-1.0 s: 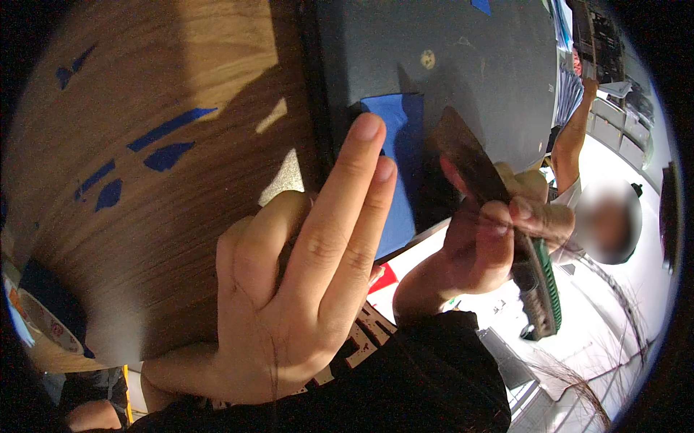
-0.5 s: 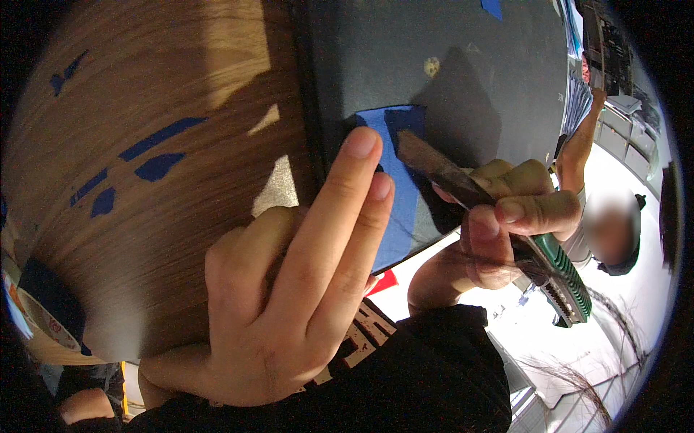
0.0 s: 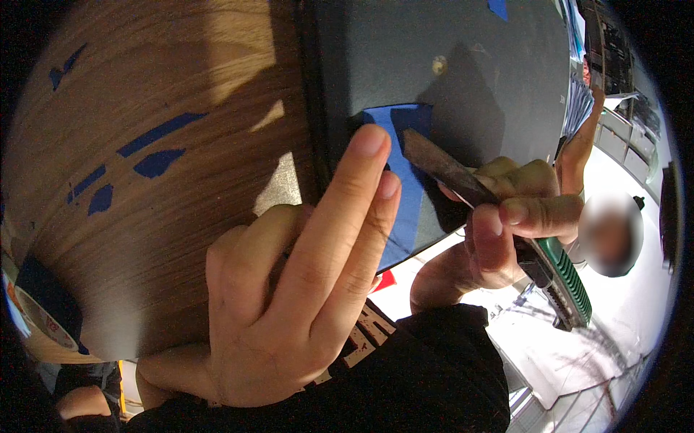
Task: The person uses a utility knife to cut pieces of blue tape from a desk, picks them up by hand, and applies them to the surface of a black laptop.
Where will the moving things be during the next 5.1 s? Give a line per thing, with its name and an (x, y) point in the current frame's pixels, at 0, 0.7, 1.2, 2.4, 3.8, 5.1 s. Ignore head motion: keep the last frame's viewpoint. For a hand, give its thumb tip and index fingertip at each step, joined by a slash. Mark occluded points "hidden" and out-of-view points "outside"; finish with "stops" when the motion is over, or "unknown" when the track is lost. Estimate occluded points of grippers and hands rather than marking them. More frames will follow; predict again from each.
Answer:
green utility knife: (512, 225) (498, 253) (521, 253) (487, 229) (475, 246) (501, 194)
left hand: (369, 276)/(363, 179) (367, 287)/(356, 190) (388, 286)/(357, 196) (385, 253)/(359, 172) (351, 247)/(343, 179) (334, 285)/(323, 193)
right hand: (475, 245)/(506, 224) (449, 263)/(488, 250) (480, 247)/(527, 248) (436, 234)/(501, 226) (425, 227)/(493, 226) (447, 191)/(497, 181)

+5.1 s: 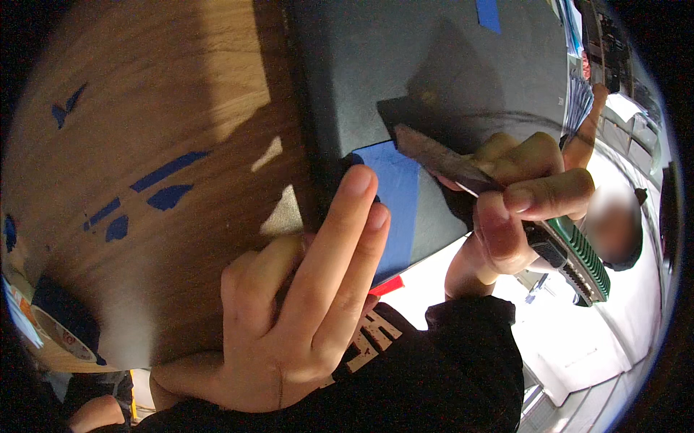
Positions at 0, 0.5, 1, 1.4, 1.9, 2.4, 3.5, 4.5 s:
green utility knife: (516, 210) (511, 211) (493, 220) (506, 215) (511, 207) (507, 213) (520, 209) hidden
left hand: (362, 293)/(354, 211) (349, 295)/(354, 211) (360, 286)/(350, 203) (370, 284)/(351, 200) (368, 283)/(354, 201) (348, 288)/(346, 209) (384, 287)/(368, 200) (417, 319)/(444, 249)
right hand: (469, 209)/(513, 197) (451, 223)/(504, 207) (457, 234)/(502, 213) (479, 226)/(517, 206) (480, 216)/(517, 196) (494, 220)/(527, 197) (529, 216)/(556, 191) (567, 256)/(579, 217)

